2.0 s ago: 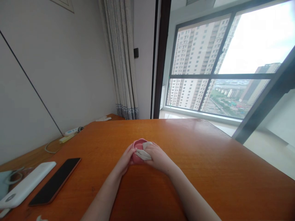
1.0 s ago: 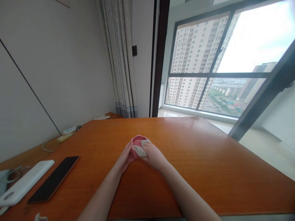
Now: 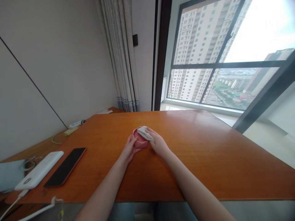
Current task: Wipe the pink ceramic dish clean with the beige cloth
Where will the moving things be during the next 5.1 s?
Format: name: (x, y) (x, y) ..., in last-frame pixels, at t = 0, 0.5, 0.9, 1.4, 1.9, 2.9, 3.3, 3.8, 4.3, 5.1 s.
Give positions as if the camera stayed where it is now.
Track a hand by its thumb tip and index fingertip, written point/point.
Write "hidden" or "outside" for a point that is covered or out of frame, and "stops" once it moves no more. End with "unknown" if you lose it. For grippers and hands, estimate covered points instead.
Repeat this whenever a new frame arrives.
pink ceramic dish: (141, 139) (137, 134) (145, 143) (138, 136) (146, 141) (143, 139) (145, 143) (131, 132) (144, 139) (142, 135)
beige cloth: (145, 133) (145, 132) (149, 134) (143, 131) (149, 132) (147, 131) (145, 131) (137, 132) (154, 127) (152, 133)
left hand: (138, 136)/(138, 133) (137, 136)/(135, 130) (137, 135)/(145, 134) (134, 134)/(137, 129) (137, 135)/(146, 134) (135, 134)/(144, 131) (140, 137)/(144, 135) (130, 133)/(134, 128) (138, 137)/(143, 133) (140, 139)/(137, 130)
right hand: (150, 140)/(144, 131) (144, 142)/(141, 136) (153, 140)/(149, 138) (145, 141)/(142, 130) (154, 138)/(149, 137) (152, 138)/(147, 137) (152, 135)/(147, 128) (140, 145)/(137, 135) (156, 129)/(153, 128) (149, 136)/(151, 129)

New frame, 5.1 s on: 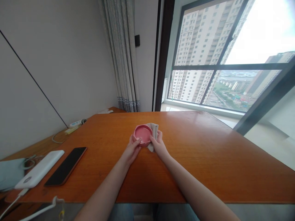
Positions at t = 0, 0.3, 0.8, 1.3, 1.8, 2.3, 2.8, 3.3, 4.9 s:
pink ceramic dish: (143, 135) (150, 143) (146, 144) (143, 138) (146, 148) (146, 137) (147, 146) (136, 135) (145, 137)
beige cloth: (153, 133) (155, 131) (151, 131) (152, 131) (149, 132) (155, 131) (148, 131) hidden (154, 136)
left hand: (141, 139)/(138, 130) (140, 136)/(149, 138) (141, 137)/(142, 134) (138, 135)/(138, 130) (142, 140)/(146, 139) (136, 134)/(143, 132) (142, 139)/(146, 139) (131, 133)/(133, 130) (139, 136)/(140, 131)
right hand: (150, 136)/(152, 130) (157, 137)/(152, 133) (152, 132)/(149, 131) (151, 135)/(150, 129) (150, 136)/(146, 134) (153, 135)/(152, 127) (151, 135)/(147, 134) unknown

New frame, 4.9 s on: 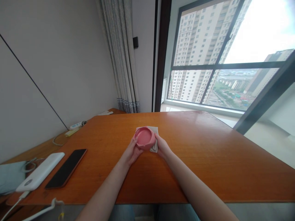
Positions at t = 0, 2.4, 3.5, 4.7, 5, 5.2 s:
pink ceramic dish: (145, 138) (147, 149) (143, 146) (141, 139) stops
beige cloth: (153, 136) (155, 157) (152, 150) (148, 151) (151, 150) (147, 157)
left hand: (138, 137)/(140, 132) (142, 141)/(147, 141) (138, 138)/(141, 137) (134, 135)/(139, 135) (136, 136)/(138, 139) (137, 136)/(139, 139)
right hand: (154, 132)/(150, 132) (151, 134)/(149, 141) (150, 133)/(144, 139) (149, 139)/(147, 138) (151, 138)/(148, 139) (150, 145)/(151, 147)

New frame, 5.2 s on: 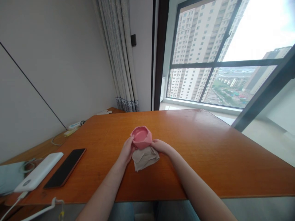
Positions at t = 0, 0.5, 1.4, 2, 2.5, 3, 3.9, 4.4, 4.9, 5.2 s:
pink ceramic dish: (142, 138) (145, 141) (190, 133) stops
beige cloth: (146, 158) (146, 158) (146, 158) (146, 158) (144, 152) (137, 151) (144, 146) (144, 145) (145, 148) (145, 147)
left hand: (135, 135)/(137, 138) (141, 139)/(141, 138) (144, 144)/(144, 144) (151, 165)/(152, 157) (143, 157)/(145, 155) (122, 136)/(121, 133) (122, 144)/(123, 145) (123, 144)/(123, 146) (124, 146)/(123, 147) (126, 146)/(122, 146)
right hand: (148, 144)/(149, 146) (149, 139)/(148, 139) (199, 132)/(197, 136) (198, 133)/(197, 137) (170, 137)/(169, 138) (153, 151)/(152, 144) (163, 147)/(164, 140) (167, 151)/(164, 147) (170, 158)/(168, 157) (161, 152)/(162, 152)

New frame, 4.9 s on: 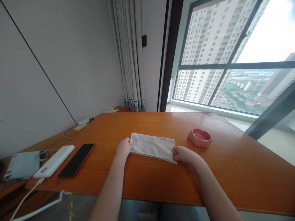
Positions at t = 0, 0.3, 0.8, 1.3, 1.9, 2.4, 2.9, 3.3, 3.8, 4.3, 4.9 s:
beige cloth: (153, 147) (152, 147) (151, 146) (151, 147) (149, 148) (161, 148) (161, 149) (163, 150) (181, 147) (218, 164) (222, 165)
left hand: (131, 144)/(130, 145) (133, 144)/(129, 144) (129, 143)/(128, 141) (142, 143)/(141, 137) (133, 142)/(131, 142) (162, 154)/(160, 136) (161, 162)/(162, 145) (160, 155)/(160, 145) (157, 150)/(156, 140) (158, 154)/(157, 146) (158, 154)/(157, 146)
right hand: (178, 160)/(175, 159) (168, 153)/(170, 153) (168, 162)/(168, 156) (157, 147)/(160, 139) (161, 148)/(167, 140) (163, 137)/(160, 134) (167, 147)/(171, 134) (171, 152)/(172, 138) (189, 148)/(189, 131) (228, 163)/(224, 151) (202, 145)/(201, 135)

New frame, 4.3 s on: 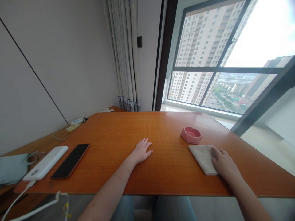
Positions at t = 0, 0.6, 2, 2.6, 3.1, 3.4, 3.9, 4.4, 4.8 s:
pink ceramic dish: (191, 135) (190, 135) (130, 129) (103, 135) stops
beige cloth: (206, 158) (209, 158) (209, 158) (209, 158) (209, 158) (210, 158) (146, 161) (94, 162) (96, 162)
left hand: (153, 152)/(152, 144) (153, 152)/(152, 144) (135, 137)/(130, 135) (109, 139)/(105, 135) (109, 140)/(105, 138) (112, 136)/(109, 132) (142, 162)/(148, 161) (90, 156)/(88, 157) (93, 154)/(91, 149)
right hand: (214, 157)/(212, 147) (193, 142)/(192, 133) (157, 143)/(156, 135) (155, 148)/(152, 142) (157, 148)/(154, 142) (194, 156)/(196, 155) (147, 164)/(144, 164) (146, 174)/(139, 168) (146, 176)/(139, 170)

